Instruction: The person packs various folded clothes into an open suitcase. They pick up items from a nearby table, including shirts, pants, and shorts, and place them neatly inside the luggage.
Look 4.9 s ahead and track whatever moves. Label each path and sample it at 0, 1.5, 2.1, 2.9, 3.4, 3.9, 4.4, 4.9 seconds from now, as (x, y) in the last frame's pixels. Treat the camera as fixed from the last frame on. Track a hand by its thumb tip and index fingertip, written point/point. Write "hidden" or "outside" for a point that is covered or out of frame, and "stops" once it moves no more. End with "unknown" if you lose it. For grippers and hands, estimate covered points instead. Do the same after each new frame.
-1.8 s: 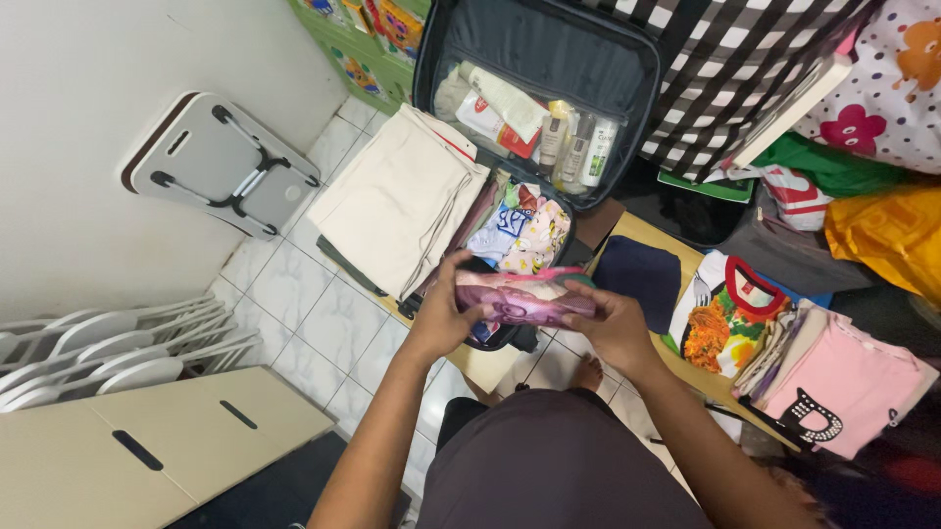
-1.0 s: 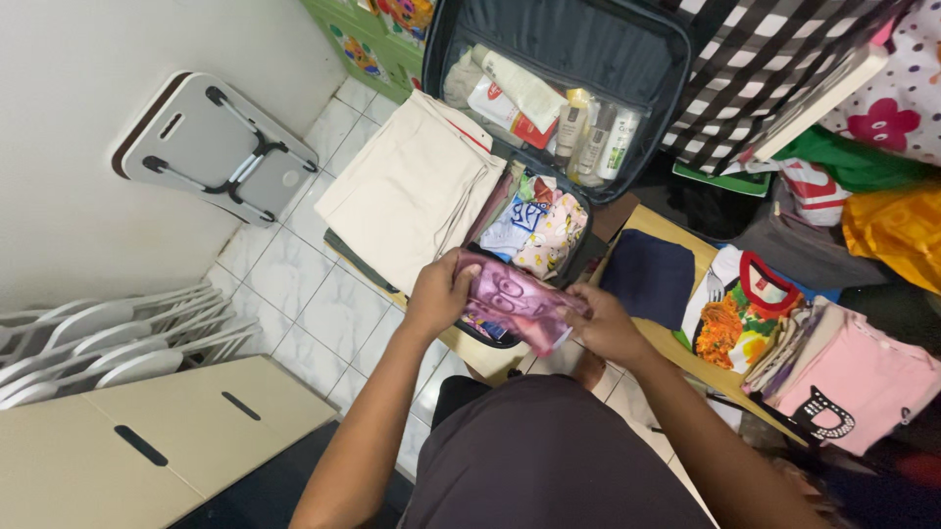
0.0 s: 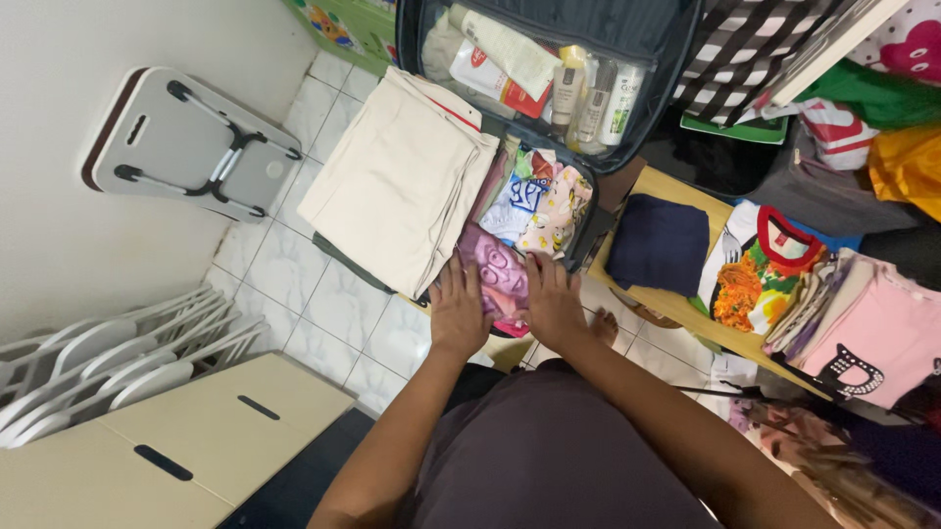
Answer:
pink shirt with face print: (498, 279) (460, 282) stops
food print shirt with red collar: (759, 270) (759, 270) (773, 270) (666, 307) (580, 291) (566, 271) (555, 285) (532, 227)
left hand: (495, 318)/(467, 262) (629, 322)/(609, 256) (670, 354)/(633, 312) (635, 282)/(656, 288) (547, 272)/(534, 263) (528, 301)/(496, 245) (511, 282)/(488, 267) (504, 259)/(474, 240)
right hand: (512, 316)/(532, 256) (715, 340)/(707, 342) (755, 299)/(750, 293) (715, 341)/(673, 312) (609, 279)/(600, 266) (589, 282)/(592, 230) (586, 258)/(585, 247) (559, 195)/(550, 165)

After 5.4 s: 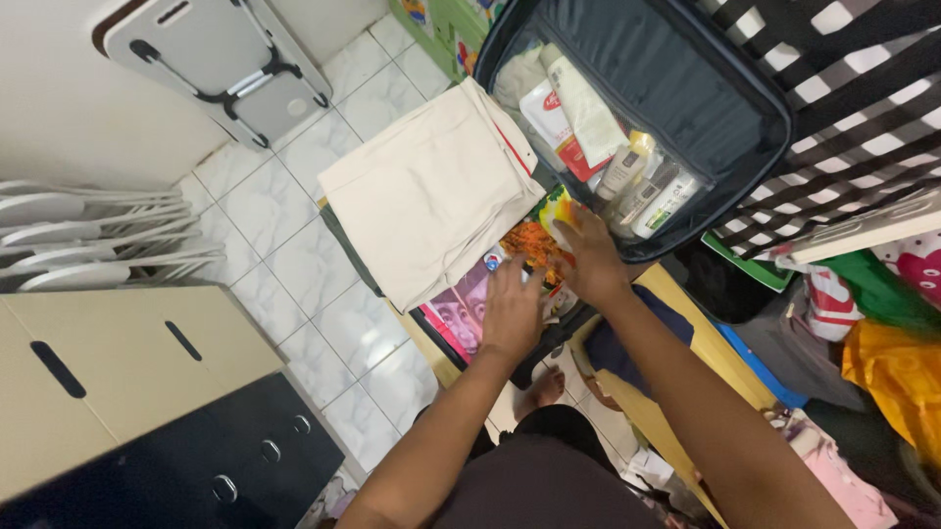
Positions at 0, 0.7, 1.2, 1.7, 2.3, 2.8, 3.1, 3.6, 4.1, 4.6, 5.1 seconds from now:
food print shirt with red collar: (535, 242) (528, 249) (502, 240) stops
light pink shirt with letter D: (841, 482) (841, 482) (841, 482) (841, 482) outside outside (804, 492) (683, 416) (590, 362) (537, 281) (550, 272)
left hand: (542, 302)/(542, 266) (517, 302)/(524, 256) (643, 364)/(660, 328) outside outside (819, 500)/(808, 519) (745, 471)/(740, 474) (668, 405)/(686, 398) (569, 357)/(575, 338) (509, 307)/(494, 283) (532, 325)/(543, 281)
right hand: (555, 259)/(560, 221) (534, 273)/(532, 239) (659, 397)/(665, 371) outside outside outside outside (703, 442)/(702, 427) (626, 373)/(635, 357) (571, 279)/(580, 263) (544, 315)/(553, 281)

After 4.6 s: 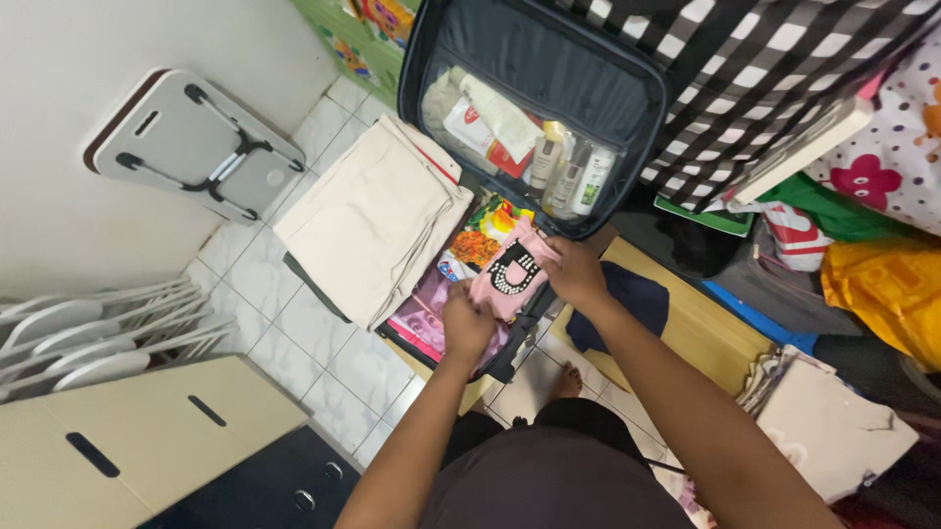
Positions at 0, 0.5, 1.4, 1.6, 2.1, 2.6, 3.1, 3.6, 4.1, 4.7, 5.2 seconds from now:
cream shirt with bunny print: (823, 433) (823, 433) (823, 433) (823, 433) (808, 444) (842, 459) (756, 423) (637, 357) (574, 312) (481, 270) (467, 241)
left hand: (488, 299)/(471, 281) (518, 313)/(518, 270) (605, 348)/(609, 299) (627, 398)/(630, 360) (734, 466)/(724, 432) (772, 464)/(742, 453) (761, 404)/(746, 402) (629, 327)/(633, 327) (537, 346)/(534, 282) (450, 281)/(436, 271) (477, 301)/(464, 265)
right hand: (541, 261)/(546, 245) (528, 302)/(529, 269) (619, 385)/(620, 352) (699, 429)/(699, 420) (810, 490)/(796, 493) (844, 493)/(833, 485) (816, 494)/(784, 460) (686, 382)/(676, 371) (598, 352)/(629, 290) (497, 231)/(513, 215) (476, 268)/(481, 239)

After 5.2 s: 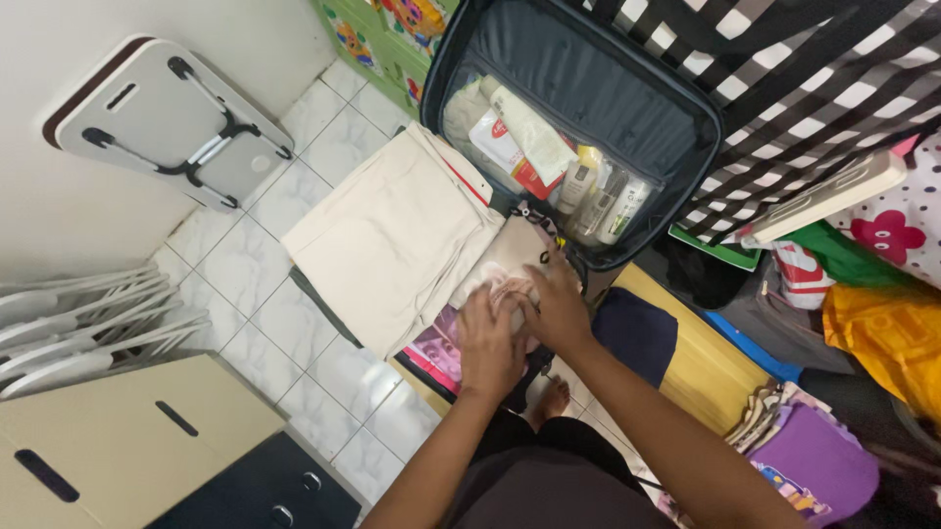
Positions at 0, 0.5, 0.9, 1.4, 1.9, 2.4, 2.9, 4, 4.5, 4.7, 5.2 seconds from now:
cream shirt with bunny print: (507, 267) (512, 263) (504, 273) (498, 285) stops
purple shirt with cartoon print: (813, 464) (813, 464) (813, 464) (813, 464) (813, 464) (801, 498) (822, 528) (706, 414) (625, 411) (575, 392) (464, 375)
left hand: (519, 337)/(509, 299) (511, 317)/(504, 269) (535, 285)/(540, 247) (581, 309)/(580, 261) (718, 490)/(715, 476) (736, 517)/(719, 498) (807, 514)/(789, 508) (670, 437)/(676, 395) (570, 411)/(571, 395) (530, 388)/(519, 367) (435, 366)/(435, 365)
right hand: (518, 299)/(525, 269) (511, 317)/(512, 274) (540, 329)/(536, 293) (636, 396)/(648, 360) outside/(794, 522) outside outside (731, 452)/(766, 410) (668, 420)/(677, 406) (617, 369)/(614, 359) (507, 393)/(509, 375)

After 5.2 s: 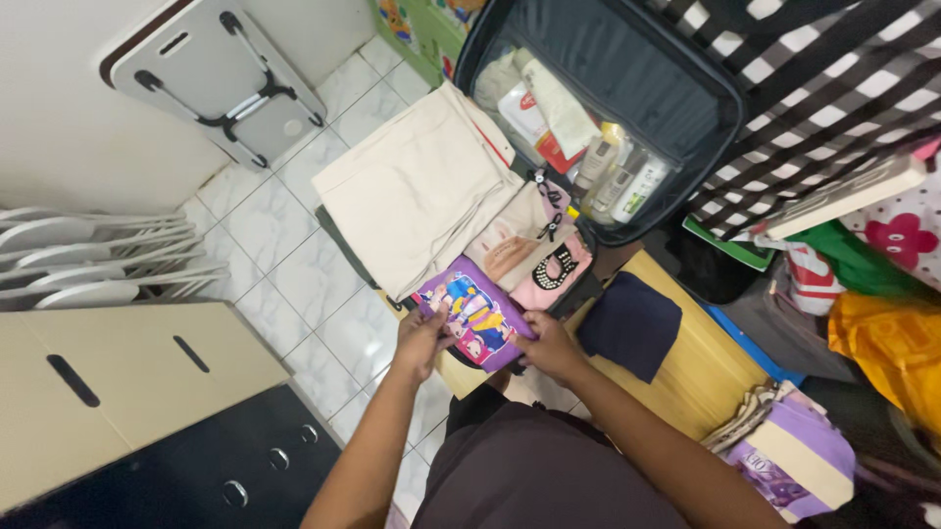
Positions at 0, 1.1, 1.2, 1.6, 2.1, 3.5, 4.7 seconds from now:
purple shirt with cartoon print: (472, 313) (481, 311) (482, 313) (469, 308) (446, 304) stops
lavender shirt with cream stripe: (791, 460) (791, 460) (791, 460) (791, 460) (791, 460) (738, 473) (589, 359)
left hand: (445, 303)/(445, 306) (515, 313)/(465, 269) (513, 313)/(465, 271) (509, 308)/(467, 270) (662, 407)/(663, 365) (768, 465)/(758, 457) (563, 363)/(568, 338)
right hand: (512, 334)/(515, 321) (509, 338)/(518, 317) (512, 338)/(517, 316) (553, 356)/(549, 335) (690, 449)/(697, 435) outside/(764, 520) (623, 382)/(633, 361)

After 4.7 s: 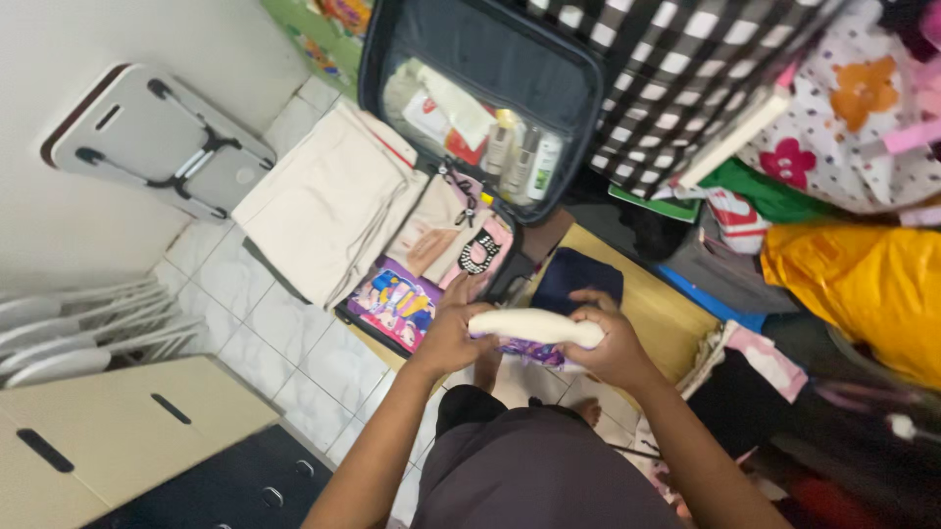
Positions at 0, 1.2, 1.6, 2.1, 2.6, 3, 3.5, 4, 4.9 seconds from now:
lavender shirt with cream stripe: (535, 332) (450, 215) (482, 235) (479, 242) (484, 239) (475, 260) stops
folded black garment: (738, 406) (738, 406) (738, 406) (738, 406) (738, 406) (738, 406) (738, 406) (734, 418) (709, 389)
left hand: (502, 336)/(501, 312) (441, 237)/(418, 216) (474, 267)/(470, 225) (481, 277)/(482, 231) (482, 280)/(484, 227) (565, 304)/(563, 263) (664, 410)/(663, 380) (701, 436)/(692, 409) (712, 381)/(706, 369)
right hand: (565, 345)/(569, 324) (462, 214)/(459, 193) (495, 246)/(502, 213) (484, 276)/(491, 236) (481, 285)/(491, 243) (595, 356)/(594, 337) (736, 447)/(737, 455) (733, 450)/(725, 454) (755, 468)/(738, 421)

